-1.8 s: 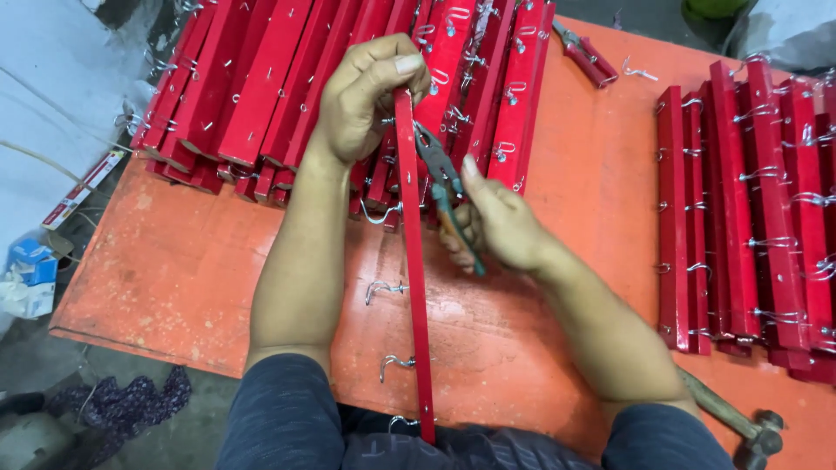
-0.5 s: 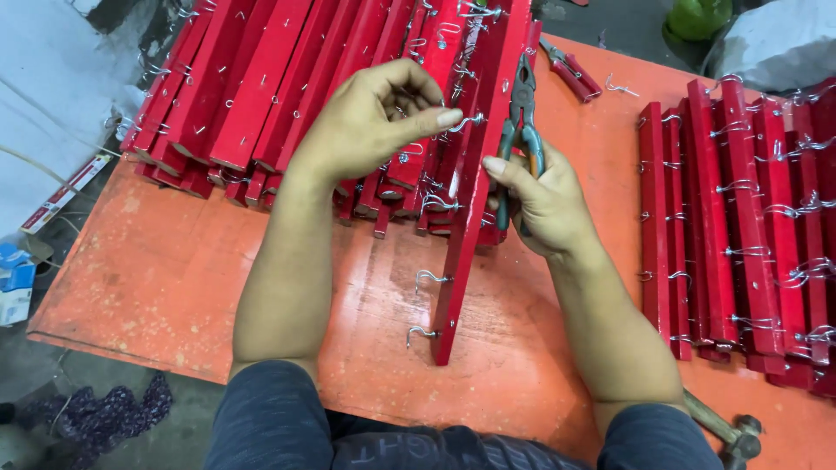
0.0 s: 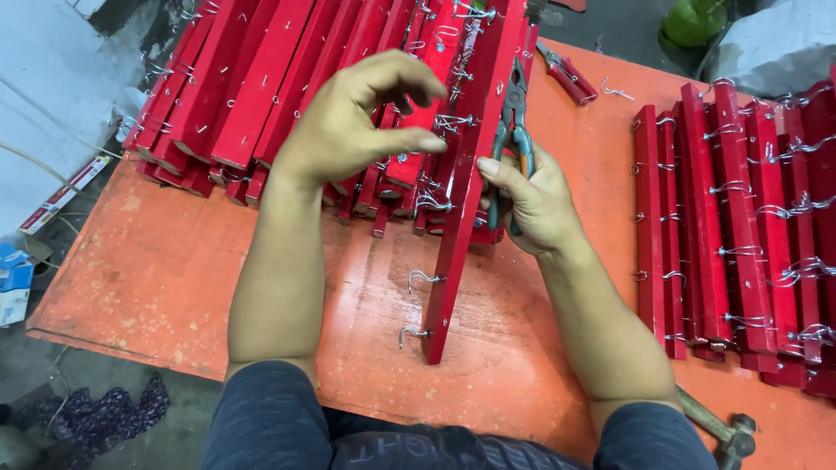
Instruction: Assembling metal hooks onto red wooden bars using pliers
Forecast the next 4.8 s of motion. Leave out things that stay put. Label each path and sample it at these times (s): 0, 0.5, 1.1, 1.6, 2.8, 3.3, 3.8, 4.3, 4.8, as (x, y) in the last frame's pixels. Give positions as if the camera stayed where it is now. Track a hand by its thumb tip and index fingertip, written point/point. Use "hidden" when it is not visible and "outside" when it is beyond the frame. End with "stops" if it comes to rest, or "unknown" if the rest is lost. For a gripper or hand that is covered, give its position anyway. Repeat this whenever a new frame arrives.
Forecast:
pliers with teal and orange handles: (513, 133) (474, 154) (470, 158) (468, 161) (512, 186) (498, 192) (449, 217) (455, 206) (515, 166)
red wooden bar with metal hooks: (472, 183) (440, 205) (437, 208) (431, 218) (431, 223) (424, 217) (419, 209) (426, 193) (479, 174)
left hand: (444, 144)/(442, 96) (397, 66)/(420, 49) (433, 97)/(441, 45) (455, 138)/(464, 65) (460, 149)/(459, 99) (449, 135)/(442, 98) (433, 113)/(433, 83) (388, 46)/(438, 44) (428, 120)/(473, 74)
right hand: (481, 160)/(482, 146) (446, 193)/(463, 184) (441, 195)/(458, 185) (441, 202)/(450, 181) (521, 188)/(520, 218) (500, 173)/(515, 226) (462, 193)/(450, 255) (429, 244)/(427, 215) (479, 198)/(487, 184)

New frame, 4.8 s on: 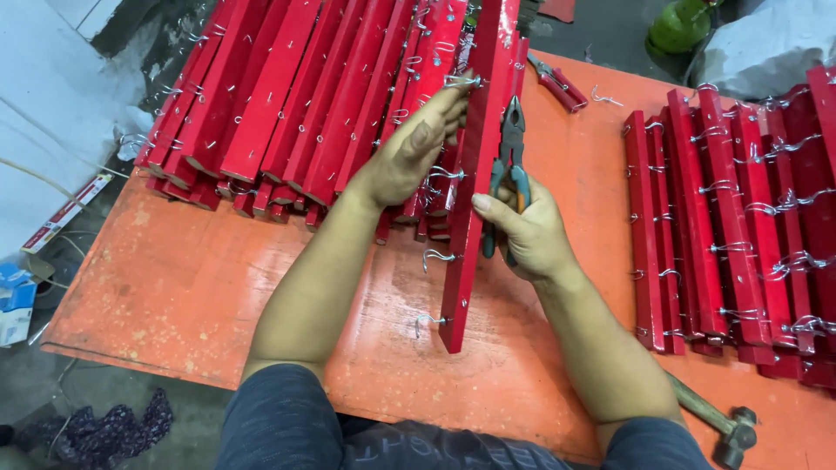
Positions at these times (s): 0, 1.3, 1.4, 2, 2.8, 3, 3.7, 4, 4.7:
pliers with teal and orange handles: (509, 167) (495, 174) (495, 173) (530, 205) (530, 214) (527, 212) (469, 246) (473, 240) (486, 152)
red wooden bar with metal hooks: (475, 176) (467, 161) (467, 160) (463, 165) (464, 167) (462, 166) (452, 167) (447, 163) (442, 173)
left hand: (426, 125)/(466, 83) (459, 139)/(476, 85) (471, 155)/(479, 81) (484, 159)/(492, 119) (491, 169)/(498, 121) (486, 167)/(485, 134) (472, 150)/(477, 126) (453, 127)/(460, 151) (417, 65)/(449, 84)
right hand: (477, 199)/(483, 185) (457, 207)/(467, 195) (455, 207)/(466, 195) (529, 213)/(519, 221) (528, 224)/(540, 245) (522, 221)/(542, 242) (485, 215)/(471, 282) (471, 239)/(458, 258) (450, 184)/(464, 176)

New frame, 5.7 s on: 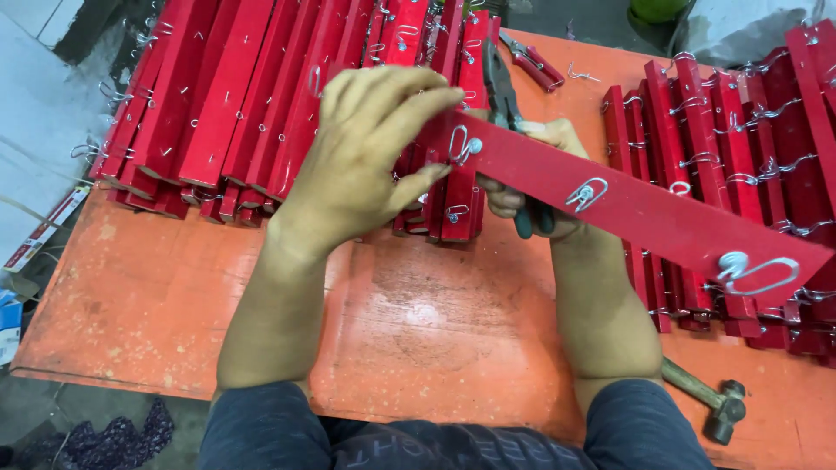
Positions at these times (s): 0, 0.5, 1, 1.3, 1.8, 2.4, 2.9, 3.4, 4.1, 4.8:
pliers with teal and orange handles: (511, 124) (558, 142) (553, 119) (547, 106) (498, 115) (489, 115) (470, 118) (516, 164) (495, 141) (417, 185)
red wooden bar with metal hooks: (581, 193) (538, 88) (500, 126) (483, 146) (455, 153) (436, 147) (400, 153) (391, 150) (396, 146) (376, 154)
left hand: (449, 167)/(454, 94) (469, 166)/(440, 124) (476, 181)/(456, 160) (414, 107)/(405, 59) (411, 100)/(460, 89) (445, 167)/(454, 110) (440, 174)/(417, 119) (433, 179)/(412, 127) (425, 148)/(411, 103) (395, 131)/(382, 88)
right hand: (531, 119)/(478, 120) (581, 81)/(534, 120) (554, 81)/(536, 72) (511, 113)/(497, 93) (450, 175)/(444, 119) (434, 191)/(453, 128) (424, 199)/(431, 142) (531, 190)/(531, 203) (494, 153)/(497, 174) (421, 150)/(428, 221)

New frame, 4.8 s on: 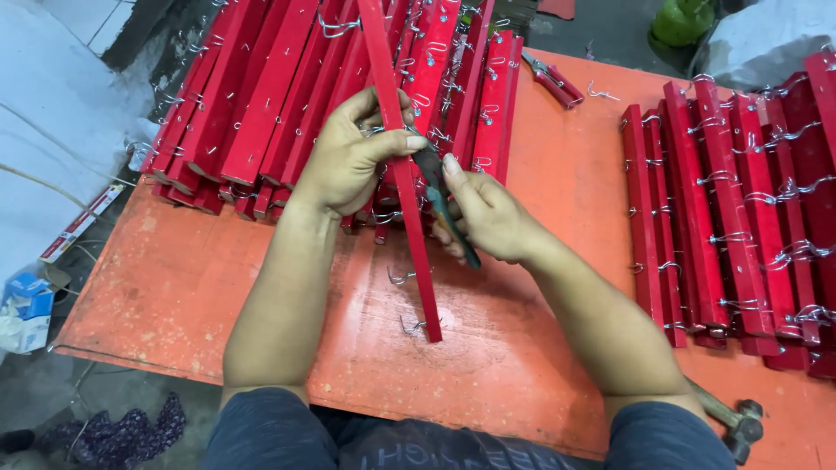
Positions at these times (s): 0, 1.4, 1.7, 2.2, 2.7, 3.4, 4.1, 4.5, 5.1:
pliers with teal and orange handles: (439, 193) (446, 156) (445, 152) (450, 155) (446, 153) (420, 156) (411, 158) (396, 158) (422, 79)
red wooden bar with metal hooks: (401, 163) (415, 167) (412, 166) (408, 167) (414, 167) (392, 188) (381, 191) (368, 197) (358, 200)
left hand: (420, 142)/(409, 103) (354, 30)/(349, 35) (363, 31)/(350, 52) (362, 25)/(355, 52) outside outside/(369, 15) (321, 0)/(351, 25) (358, 59)/(341, 39) (337, 76)/(325, 31)
right hand: (444, 161)/(447, 228) (408, 203)/(411, 157) (407, 205)/(412, 164) (401, 204)/(419, 183) (405, 204)/(433, 188) (387, 204)/(414, 184) (376, 211)/(410, 189) (373, 218)/(384, 186) (428, 91)/(430, 98)

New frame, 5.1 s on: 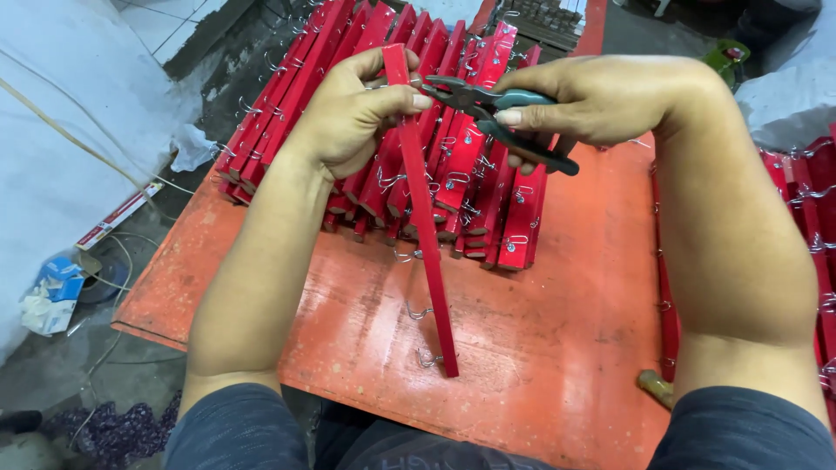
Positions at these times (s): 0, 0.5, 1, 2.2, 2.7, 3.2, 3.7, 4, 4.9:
pliers with teal and orange handles: (499, 111) (507, 97) (454, 147) (507, 166) (519, 117) (483, 104) (505, 134) (520, 150) (680, 226)
red wooden bar with metal hooks: (422, 211) (425, 210) (417, 209) (441, 161) (481, 145) (438, 118) (436, 111) (441, 122) (441, 122)
left hand: (426, 102)/(419, 65) (434, 105)/(429, 68) (418, 100)/(411, 65) (336, 89)/(331, 48) (409, 198)/(393, 186) (418, 172)/(391, 175) (422, 170)/(405, 166) (435, 173)/(415, 163) (612, 207)/(595, 203)
right hand: (506, 122)/(501, 128) (509, 106)/(505, 123) (464, 113)/(467, 182) (490, 227)/(531, 204) (517, 147)/(513, 117) (467, 125)/(477, 113) (486, 154)/(493, 136) (505, 171)/(513, 154) (668, 239)/(675, 232)

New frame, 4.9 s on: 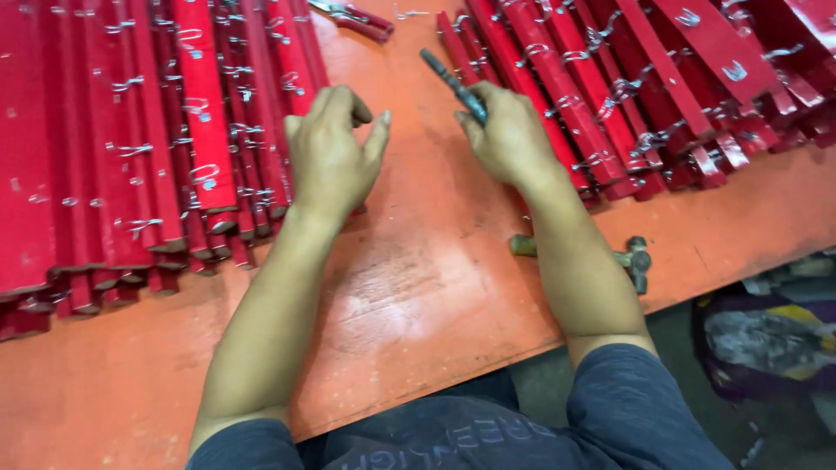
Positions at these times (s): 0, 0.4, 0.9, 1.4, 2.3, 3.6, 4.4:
pliers with teal and orange handles: (465, 97) (551, 71) (565, 71) (576, 70) (339, 85) (152, 178) (166, 202)
red wooden bar with metal hooks: (520, 81) (520, 81) (520, 83) (487, 72) (309, 158) (162, 264) (188, 287)
left hand: (383, 117)/(364, 123) (506, 90)/(490, 103) (526, 76)/(506, 97) (484, 68)/(466, 97) (308, 195)/(328, 199) outside outside
right hand: (461, 116)/(466, 104) (544, 97)/(566, 95) (551, 107)/(570, 92) (563, 95)/(580, 101) (292, 74)/(309, 93) (139, 242)/(168, 225) (160, 268)/(162, 239)

